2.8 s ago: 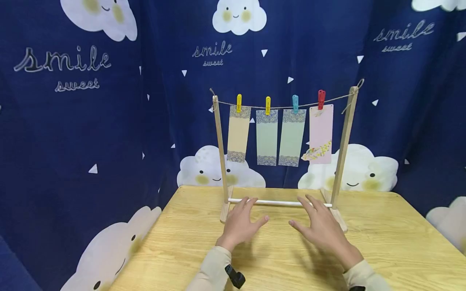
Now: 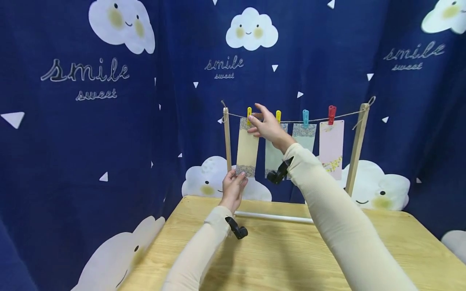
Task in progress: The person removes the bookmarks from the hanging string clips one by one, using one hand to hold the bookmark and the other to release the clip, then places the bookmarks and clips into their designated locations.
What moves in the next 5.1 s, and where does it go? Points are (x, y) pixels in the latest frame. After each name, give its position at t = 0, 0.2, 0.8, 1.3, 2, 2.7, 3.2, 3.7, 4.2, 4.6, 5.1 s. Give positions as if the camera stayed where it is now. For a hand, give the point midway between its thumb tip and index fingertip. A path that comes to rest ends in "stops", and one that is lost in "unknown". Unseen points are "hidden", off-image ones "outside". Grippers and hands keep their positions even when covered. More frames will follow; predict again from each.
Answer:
cream bookmark with patterned ends: (248, 149) (249, 149) (250, 150) (248, 149) (249, 155) (249, 166) (246, 175) (247, 181) (246, 192) (247, 196) (246, 205)
yellow clothespin: (249, 116) (249, 116) (254, 119) (257, 113) (263, 115) (277, 134) (282, 145) (288, 155) (292, 166) (298, 171) (303, 181)
left hand: (244, 171) (245, 172) (245, 170) (244, 169) (243, 175) (243, 186) (242, 195) (242, 202) (242, 212) (242, 216) (241, 225)
right hand: (254, 109) (253, 110) (257, 115) (262, 111) (267, 110) (279, 128) (284, 139) (291, 149) (295, 159) (300, 165) (305, 174)

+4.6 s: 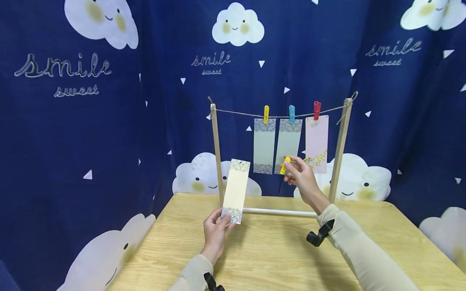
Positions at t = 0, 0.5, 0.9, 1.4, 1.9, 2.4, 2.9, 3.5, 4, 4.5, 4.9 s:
cream bookmark with patterned ends: (236, 192) (235, 200) (233, 208) (234, 222) (233, 229) (234, 237) stops
yellow clothespin: (285, 166) (290, 175) (293, 184) (298, 196) (300, 209) (302, 217) (302, 220) (301, 223) (301, 224) (301, 224) (302, 228)
left hand: (232, 212) (231, 220) (228, 228) (226, 235) (229, 240) (230, 248) (230, 252) (230, 253) (229, 254) (230, 249) (234, 240)
right hand: (287, 159) (292, 169) (294, 178) (299, 190) (300, 203) (300, 211) (300, 219) (301, 228) (298, 227) (299, 220) (301, 214)

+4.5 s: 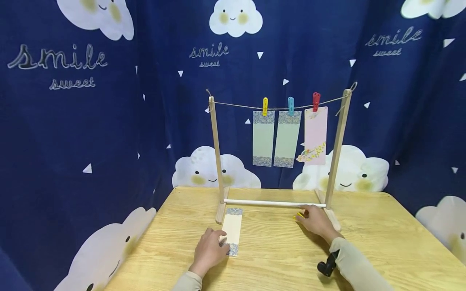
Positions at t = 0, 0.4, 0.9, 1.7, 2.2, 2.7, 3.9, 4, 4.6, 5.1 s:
left hand: (230, 241) (234, 232) (238, 224) (242, 217) (242, 211) (243, 202) (248, 174) (249, 172) (253, 164) (255, 160)
right hand: (298, 212) (300, 206) (298, 199) (296, 191) (296, 184) (295, 177) (289, 153) (287, 151) (281, 138) (274, 123)

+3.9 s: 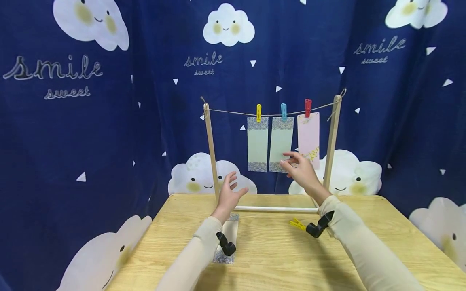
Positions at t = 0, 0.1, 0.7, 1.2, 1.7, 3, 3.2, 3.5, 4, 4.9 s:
pale green bookmark with patterned ends: (258, 145) (258, 145) (258, 145) (258, 145) (258, 145) (259, 150) (258, 149) (258, 147) (257, 147) (248, 156)
yellow clothespin: (258, 113) (258, 113) (258, 113) (258, 113) (258, 113) (262, 116) (262, 114) (263, 111) (269, 107) (270, 117)
left hand: (244, 179) (244, 177) (248, 169) (250, 165) (253, 160) (259, 161) (258, 161) (258, 160) (257, 159) (246, 168)
right hand: (283, 158) (281, 155) (275, 142) (268, 128) (266, 114) (265, 111) (266, 109) (268, 106) (275, 103) (273, 110)

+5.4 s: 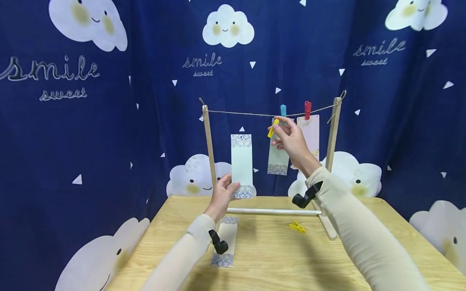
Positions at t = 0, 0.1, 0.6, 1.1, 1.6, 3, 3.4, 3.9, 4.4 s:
pale green bookmark with patterned ends: (242, 166) (241, 167) (239, 175) (236, 180) (232, 189) (230, 222) (230, 226) (227, 232) (228, 237)
yellow clothespin: (273, 128) (273, 130) (275, 138) (276, 147) (275, 157) (293, 194) (306, 199) (311, 211) (313, 219)
left hand: (241, 178) (240, 180) (238, 187) (235, 193) (231, 201) (228, 233) (227, 234) (224, 232) (226, 238)
right hand: (276, 121) (276, 123) (278, 132) (279, 141) (277, 151) (295, 187) (308, 192) (311, 205) (314, 212)

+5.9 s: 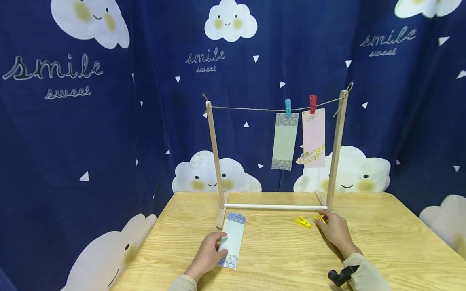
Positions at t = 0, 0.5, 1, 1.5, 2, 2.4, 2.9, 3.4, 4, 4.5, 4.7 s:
left hand: (230, 243) (229, 244) (229, 246) (229, 245) (227, 235) (231, 228) (235, 209) (244, 192) (253, 183) (258, 175) (260, 172)
right hand: (319, 216) (319, 217) (319, 220) (319, 215) (318, 208) (321, 200) (318, 185) (319, 157) (314, 146) (305, 140) (300, 136)

